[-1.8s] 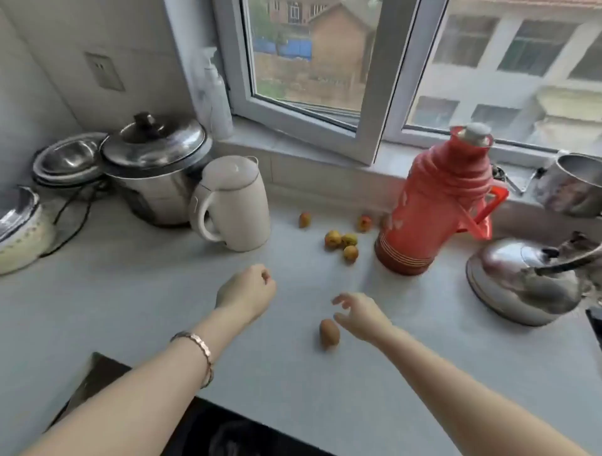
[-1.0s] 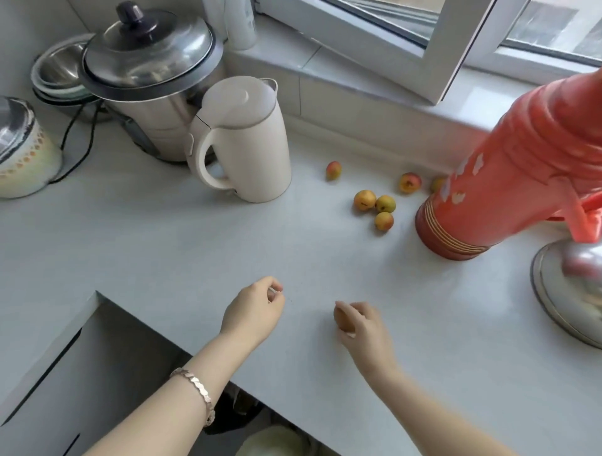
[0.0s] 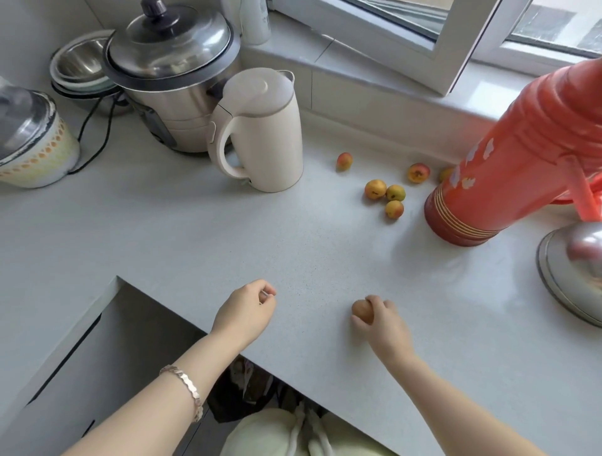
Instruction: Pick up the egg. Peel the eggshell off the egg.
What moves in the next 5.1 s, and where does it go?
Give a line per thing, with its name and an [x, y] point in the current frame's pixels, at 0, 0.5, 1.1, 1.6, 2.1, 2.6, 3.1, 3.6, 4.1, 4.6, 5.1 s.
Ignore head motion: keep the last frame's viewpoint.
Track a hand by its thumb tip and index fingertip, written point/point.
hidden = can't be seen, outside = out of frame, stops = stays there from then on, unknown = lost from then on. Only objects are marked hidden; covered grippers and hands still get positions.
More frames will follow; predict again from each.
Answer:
boiled egg: [363, 311] [353, 317] [359, 308] [363, 309] [363, 312] [349, 309] [338, 281] [317, 296] [311, 301] [309, 301] [311, 312]
left hand: [269, 294]/[276, 291] [271, 291]/[278, 290] [272, 291]/[279, 290] [276, 293]/[282, 293] [274, 293]/[280, 292] [274, 298]/[282, 298] [320, 280]/[318, 268] [320, 281]/[328, 275] [317, 280]/[321, 280] [306, 275]/[320, 285] [315, 281]/[323, 299]
right hand: [355, 314]/[363, 300] [341, 315]/[351, 304] [350, 312]/[356, 297] [353, 316]/[354, 298] [352, 317]/[359, 291] [356, 339]/[346, 318] [329, 297]/[338, 268] [329, 303]/[324, 283] [328, 295]/[319, 283] [346, 291]/[332, 286] [322, 304]/[313, 296]

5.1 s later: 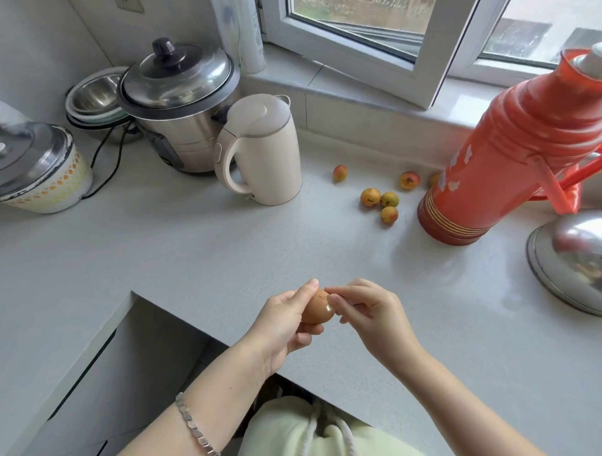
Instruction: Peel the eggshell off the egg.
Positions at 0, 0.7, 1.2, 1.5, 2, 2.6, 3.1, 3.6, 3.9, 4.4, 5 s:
boiled egg: [318, 307] [320, 297] [320, 302] [321, 303] [313, 295] [311, 296] [316, 290] [320, 288] stops
left hand: [320, 278]/[328, 296] [315, 281]/[329, 279] [317, 284]/[332, 287] [318, 287]/[333, 287] [314, 273]/[320, 261] [323, 280]/[319, 274] [322, 277]/[321, 260] [329, 283]/[315, 267] [318, 277]/[324, 273] [314, 271]/[315, 263] [309, 273]/[312, 264]
right hand: [327, 299]/[319, 292] [338, 284]/[329, 285] [333, 294]/[323, 290] [335, 289]/[328, 293] [338, 285]/[335, 292] [327, 295]/[317, 290] [344, 282]/[337, 291] [340, 289]/[328, 290] [356, 286]/[350, 293] [333, 287]/[325, 294] [358, 272]/[357, 302]

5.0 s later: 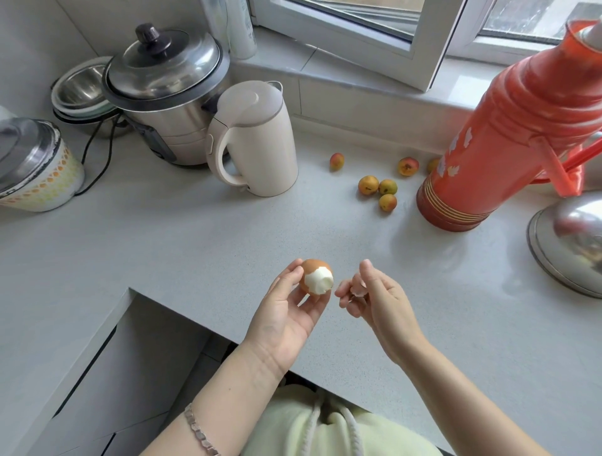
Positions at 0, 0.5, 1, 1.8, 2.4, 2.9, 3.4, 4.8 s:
boiled egg: [316, 277] [316, 279] [320, 276] [319, 283] [322, 286] [324, 288] [323, 285] [326, 283]
left hand: [306, 265]/[308, 256] [309, 272]/[311, 255] [307, 268]/[314, 254] [312, 263]/[318, 260] [323, 274]/[321, 262] [324, 273]/[328, 269] [316, 278]/[320, 266] [319, 277]/[323, 264]
right hand: [356, 263]/[355, 293] [329, 281]/[319, 280] [349, 287]/[332, 283] [353, 270]/[343, 283] [331, 280]/[325, 274] [340, 278]/[332, 281] [357, 280]/[341, 280] [351, 269]/[338, 274]

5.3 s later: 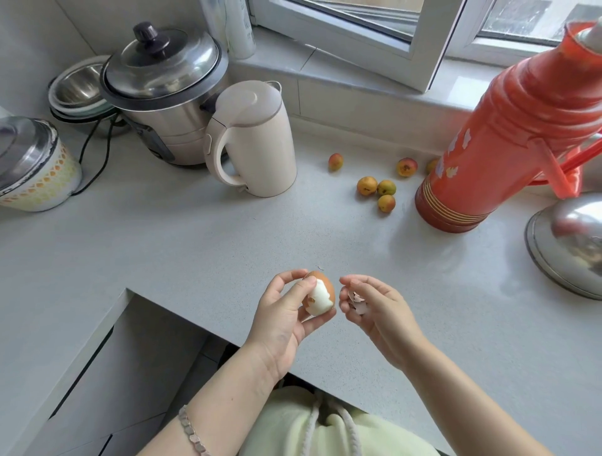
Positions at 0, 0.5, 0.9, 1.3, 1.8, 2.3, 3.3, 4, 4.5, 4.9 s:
brown eggshell pieces: [357, 302] [348, 289] [340, 279] [355, 289] [351, 290] [346, 292] [361, 298] [357, 284] [361, 286] [364, 287]
left hand: [318, 278]/[316, 273] [323, 280]/[318, 273] [322, 279]/[320, 273] [320, 278]/[328, 273] [318, 275]/[323, 268] [319, 274]/[331, 273] [327, 283]/[333, 282] [318, 276]/[325, 275] stops
right hand: [347, 278]/[336, 283] [323, 285]/[314, 285] [339, 277]/[335, 296] [360, 287]/[345, 282] [335, 275]/[325, 281] [345, 276]/[337, 284] [330, 284]/[323, 284] [357, 275]/[341, 275] [332, 280]/[324, 281] [340, 280]/[331, 285]

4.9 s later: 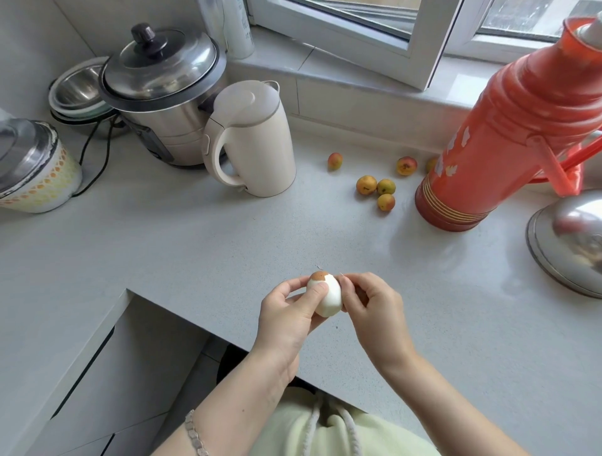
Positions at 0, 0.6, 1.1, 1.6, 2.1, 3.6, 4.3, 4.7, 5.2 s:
left hand: [323, 277]/[318, 277] [312, 275]/[324, 266] [319, 279]/[329, 272] [323, 285]/[328, 274] [315, 278]/[326, 271] [312, 277]/[320, 275] [316, 279]/[324, 280] [314, 279]/[326, 279] [316, 281]/[333, 284]
right hand: [338, 280]/[328, 285] [361, 278]/[350, 280] [331, 278]/[321, 277] [349, 275]/[336, 287] [356, 282]/[340, 274] [357, 264]/[348, 294] [334, 280]/[323, 281] [344, 282]/[330, 284] [352, 263]/[335, 280]

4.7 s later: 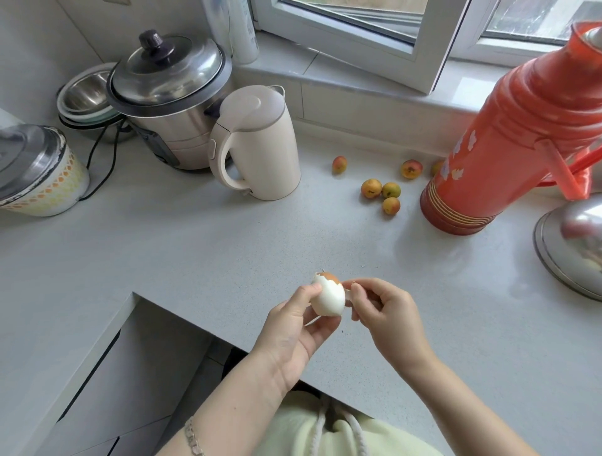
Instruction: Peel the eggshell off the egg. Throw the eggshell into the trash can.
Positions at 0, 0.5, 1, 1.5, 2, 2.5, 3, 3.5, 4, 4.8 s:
boiled egg: [328, 294] [330, 297] [335, 301] [331, 306] [338, 309] [333, 308] [314, 294] [170, 309] [130, 354] [169, 317]
brown eggshell pieces: hidden [366, 300] [369, 300] [370, 297] [371, 294] [372, 291] [375, 282] hidden hidden hidden
left hand: [321, 284]/[333, 284] [323, 286]/[340, 289] [336, 287]/[340, 287] [330, 295]/[340, 296] [337, 298]/[340, 293] [344, 303]/[342, 289] [327, 292]/[319, 277] [165, 301]/[162, 296] [123, 344]/[120, 340] [166, 311]/[161, 302]
right hand: [351, 287]/[337, 288] [360, 268]/[342, 285] [335, 288]/[328, 283] [350, 288]/[331, 288] [350, 285]/[333, 293] [348, 287]/[343, 289] [361, 267]/[350, 265] [229, 330]/[220, 337] [196, 367]/[194, 364] [215, 341]/[201, 346]

